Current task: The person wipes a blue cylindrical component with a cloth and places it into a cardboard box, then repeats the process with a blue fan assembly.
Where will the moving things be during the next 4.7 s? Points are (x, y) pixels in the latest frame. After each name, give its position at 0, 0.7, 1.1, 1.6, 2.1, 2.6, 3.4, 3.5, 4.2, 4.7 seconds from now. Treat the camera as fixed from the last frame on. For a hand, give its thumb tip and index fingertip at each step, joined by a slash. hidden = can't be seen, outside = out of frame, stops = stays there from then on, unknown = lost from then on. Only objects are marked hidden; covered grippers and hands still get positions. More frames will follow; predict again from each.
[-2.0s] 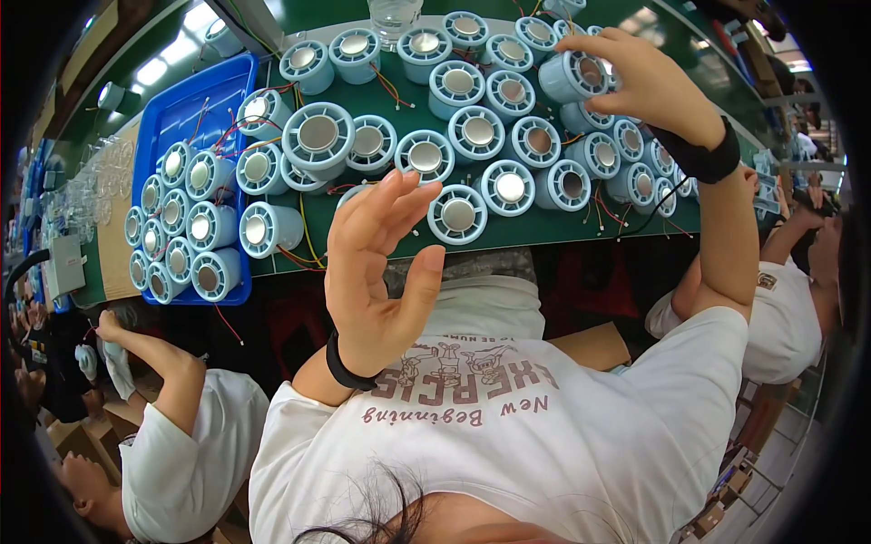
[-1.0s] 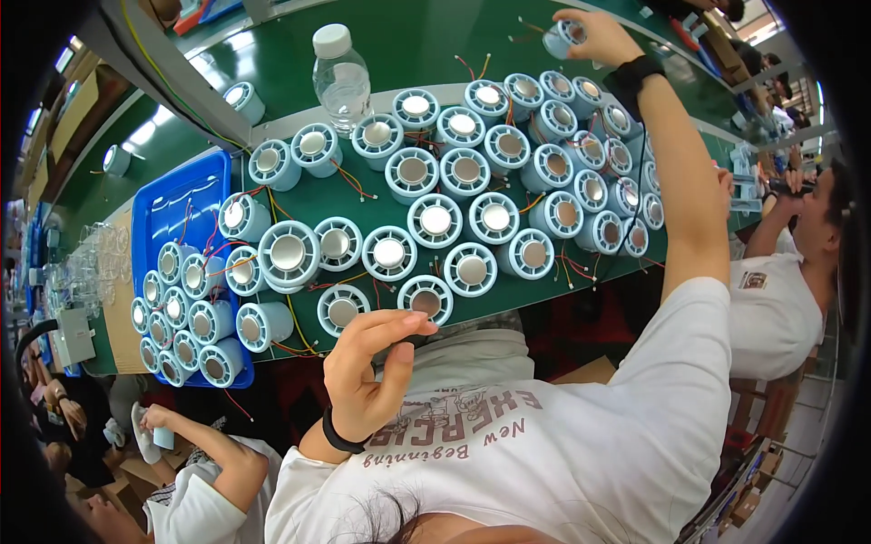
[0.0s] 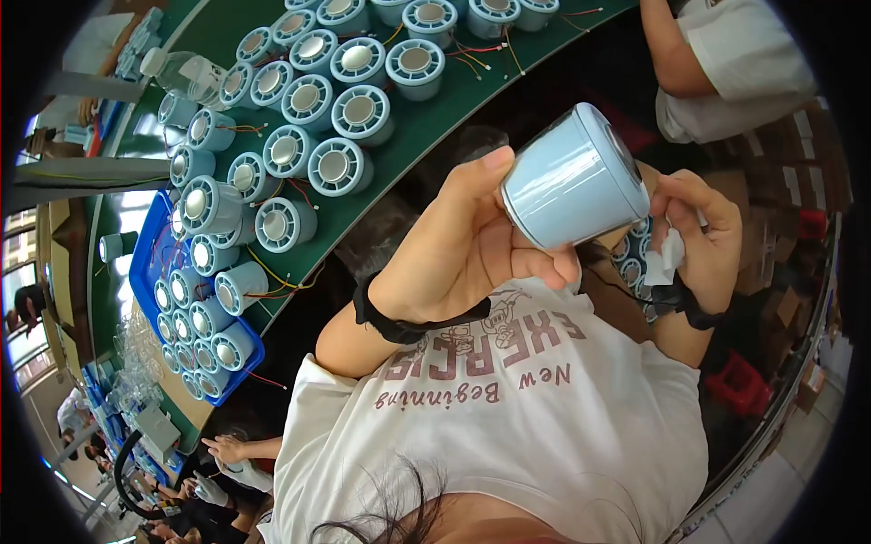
white wiping cloth: (664, 258) hidden hidden (724, 185) outside outside (367, 64) (379, 64) (422, 112) hidden
light blue cylindrical fan assembly: (574, 177) (695, 265) (690, 251) hidden hidden hidden hidden hidden hidden hidden
light blue cylindrical fan assembly: hidden hidden hidden (208, 33) (208, 33) outside (345, 131) (346, 135) (404, 182) (757, 258)
left hand: (513, 151)/(583, 189) (615, 244)/(609, 208) (600, 216)/(600, 188) (554, 211)/(559, 162) (420, 204)/(428, 158) (341, 217)/(312, 164) (364, 203)/(268, 143) (349, 210)/(269, 143) (305, 181)/(402, 152) (450, 173)/(493, 138)
right hand: (665, 216)/(647, 163) (682, 264)/(703, 252) (679, 249)/(701, 236) (657, 134)/(641, 75) outside/(223, 5) outside (269, 85)/(319, 96) (267, 71)/(330, 97) (434, 218)/(318, 125) (741, 265)/(769, 251)

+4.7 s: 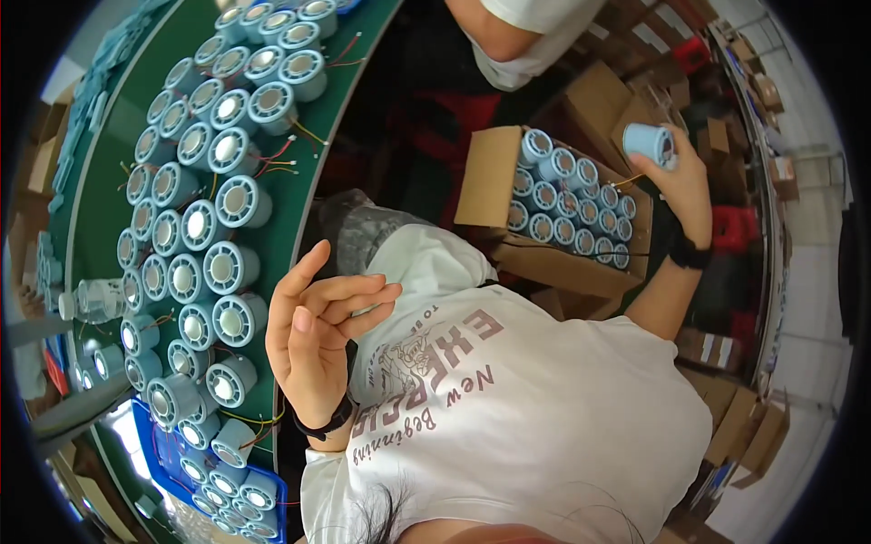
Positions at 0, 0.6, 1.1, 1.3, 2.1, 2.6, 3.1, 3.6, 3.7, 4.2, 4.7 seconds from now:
white wiping cloth: hidden hidden hidden hidden (81, 177) (130, 298) (153, 298) (153, 260) (153, 252) (157, 207) (475, 183)
light blue cylindrical fan assembly: (649, 144) (598, 184) hidden hidden hidden hidden hidden hidden hidden hidden hidden
light blue cylindrical fan assembly: hidden hidden (79, 271) (79, 271) (85, 242) (179, 374) (192, 390) (199, 408) (198, 408) (279, 378) (397, 390)
light blue cylindrical fan assembly: hidden hidden hidden hidden hidden hidden hidden (131, 180) (116, 178) (146, 332) (368, 251)
left hand: (293, 308)/(320, 244) (335, 292)/(352, 237) (311, 323)/(320, 269) (283, 335)/(283, 284) (261, 362)/(179, 343) (196, 417)/(176, 327) (197, 437)/(185, 329) (227, 439)/(174, 369) (231, 433)/(169, 374) (327, 360)/(234, 343) (424, 391)/(346, 341)
right hand: (637, 162)/(658, 128) (596, 202)/(615, 166) (216, 39)/(161, 47) (67, 193)/(54, 198) (111, 209)/(73, 233) (167, 360)/(144, 319) (188, 315)/(152, 338) (146, 158)/(121, 178) (135, 158)/(110, 179) (174, 274)/(169, 238) (371, 180)/(442, 207)

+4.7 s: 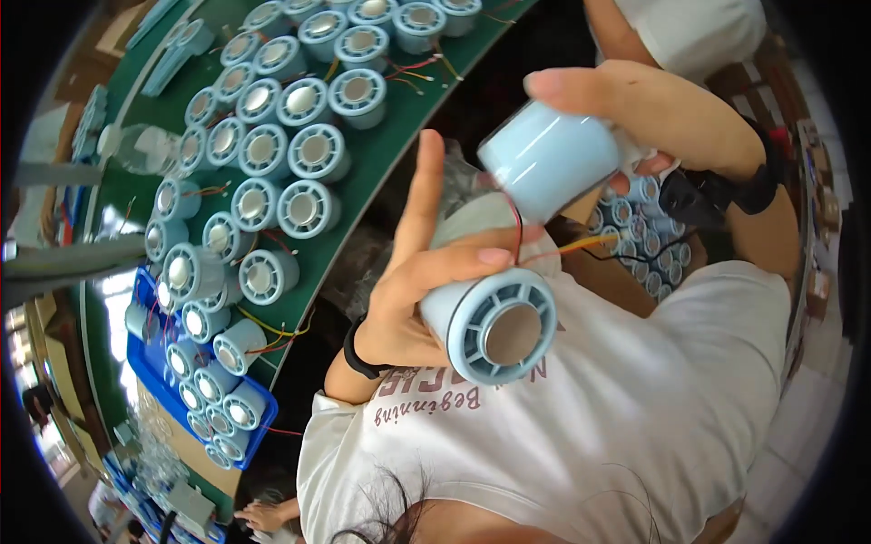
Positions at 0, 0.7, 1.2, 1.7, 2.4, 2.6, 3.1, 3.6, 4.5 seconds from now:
white wiping cloth: (634, 152) (636, 222) (634, 253) (688, 233) (729, 216) (694, 192) outside (187, 4) hidden
light blue cylindrical fan assembly: (490, 324) (512, 229) (577, 222) (714, 257) hidden hidden hidden hidden hidden
light blue cylindrical fan assembly: (548, 159) (686, 240) (695, 242) (695, 242) hidden hidden hidden hidden hidden
light blue cylindrical fan assembly: hidden hidden hidden hidden hidden (146, 112) (146, 112) (151, 60) (199, 238)
left hand: (514, 334)/(492, 240) (555, 295)/(531, 151) (563, 244)/(601, 175) (572, 249)/(585, 199) (556, 224)/(571, 181) (545, 217)/(558, 174) (389, 232)/(394, 201) (313, 244)/(257, 200) (178, 289)/(227, 200)
right hand: (555, 105)/(585, 164) (676, 249)/(690, 238) (615, 249)/(609, 191) (710, 250)/(719, 263) (712, 203)/(726, 186) (699, 143)/(682, 103) (170, 74)/(150, 63) (206, 38)/(157, 47) (182, 64)/(179, 42)

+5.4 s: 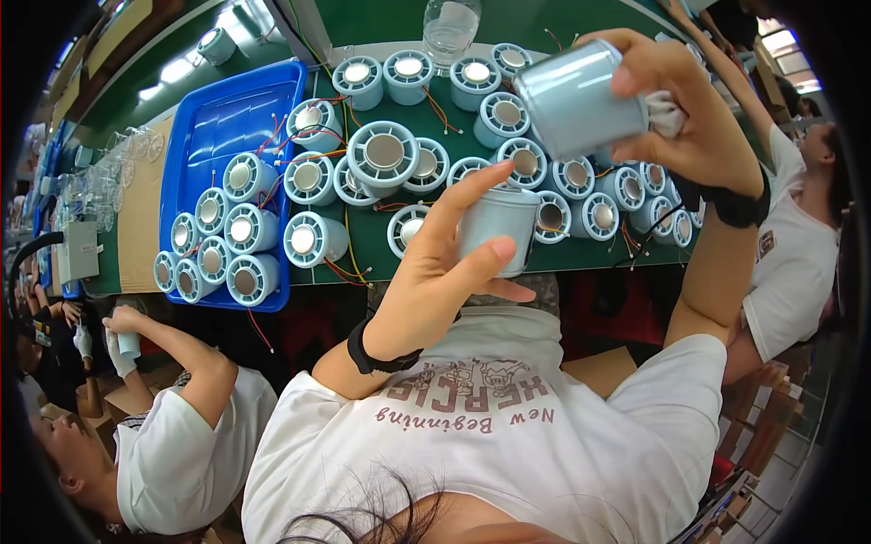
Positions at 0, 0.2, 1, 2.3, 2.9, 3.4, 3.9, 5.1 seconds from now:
white wiping cloth: (664, 113) (672, 198) hidden (639, 444) hidden hidden hidden (648, 314)
light blue cylindrical fan assembly: (498, 228) (513, 258) (506, 297) (636, 423) (613, 401) hidden hidden hidden
light blue cylindrical fan assembly: (582, 99) (569, 188) (478, 104) hidden hidden (504, 116) stops
light blue cylindrical fan assembly: hidden hidden hidden hidden hidden (515, 9) (515, 15) (585, 319)
left hand: (503, 238)/(472, 154) (494, 240)/(509, 189) (531, 332)/(531, 245) (556, 404)/(636, 373) (558, 410)/(627, 338) (548, 399)/(585, 388) (517, 345)/(552, 334) (538, 311)/(570, 275)
right hand: (612, 142)/(599, 74) (615, 239)/(606, 194) (503, 142)/(457, 74) (622, 425)/(651, 410) (599, 399)/(628, 400) (676, 161)/(654, 111) (533, 29)/outside (597, 382)/(594, 251)

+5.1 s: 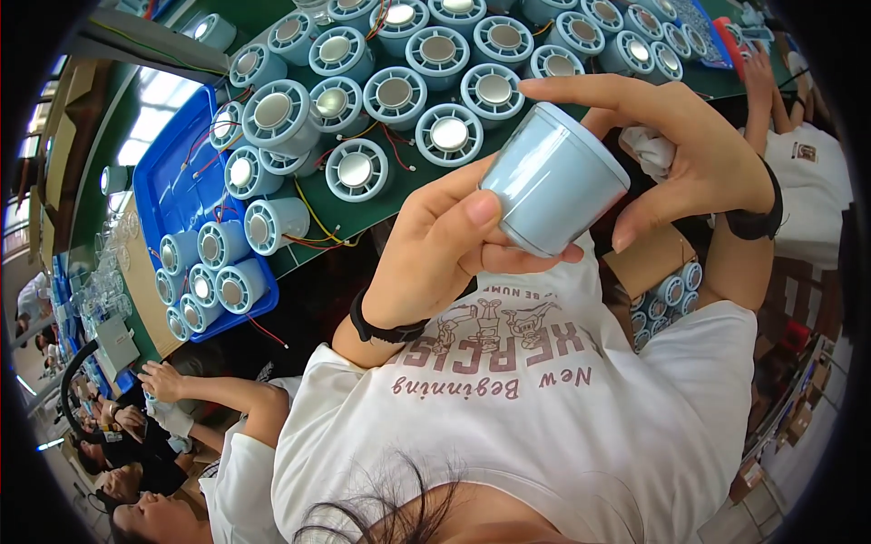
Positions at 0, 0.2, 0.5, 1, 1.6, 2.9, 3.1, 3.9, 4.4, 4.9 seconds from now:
white wiping cloth: (649, 150) (650, 160) (728, 267) (744, 256) (762, 241) outside outside outside outside (572, 54)
light blue cylindrical fan assembly: (555, 180) (574, 193) (701, 236) (668, 321) hidden hidden hidden hidden hidden hidden
light blue cylindrical fan assembly: hidden hidden hidden hidden hidden (471, 2) (461, 84) (388, 94) (302, 195) (364, 293)
light blue cylindrical fan assembly: hidden hidden hidden hidden hidden hidden hidden outside (479, 51) (447, 104)
left hand: (486, 192)/(535, 142) (493, 166)/(551, 168) (544, 176)/(541, 145) (607, 195)/(583, 141) (581, 212)/(594, 177) (447, 121)/(462, 61) (387, 108)/(465, 61) (288, 144)/(405, 67) (285, 299)/(351, 70) (414, 356)/(415, 135)
right hand: (621, 264)/(539, 97) (621, 255)/(551, 118) (683, 280)/(709, 207) (653, 325)/(680, 321) (774, 203)/(768, 174) (548, 10)/outside (543, 58)/(404, 36) outside (549, 55)/outside (547, 167)/(407, 22)

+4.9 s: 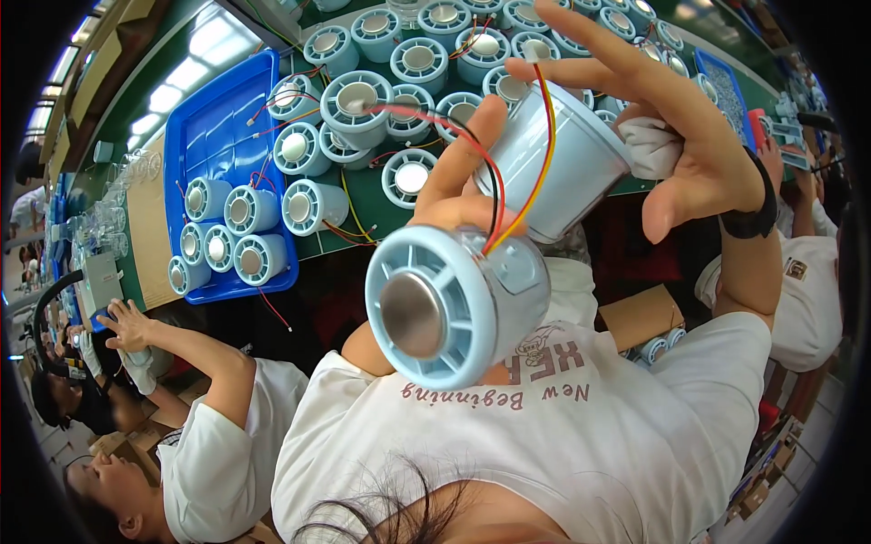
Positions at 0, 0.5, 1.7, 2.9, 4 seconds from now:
white wiping cloth: (651, 147) (697, 217) (644, 391) (714, 372) hidden
light blue cylindrical fan assembly: (456, 302) (479, 322) (637, 345) hidden hidden
light blue cylindrical fan assembly: (555, 160) (630, 219) hidden hidden hidden
left hand: (495, 363)/(522, 177) (494, 393)/(510, 216) (613, 345)/(668, 310) (627, 319)/(665, 294) (555, 234)/(585, 198)
right hand: (600, 227)/(537, 76) (645, 269)/(641, 176) (635, 372)/(660, 348) (724, 353)/(731, 335) outside

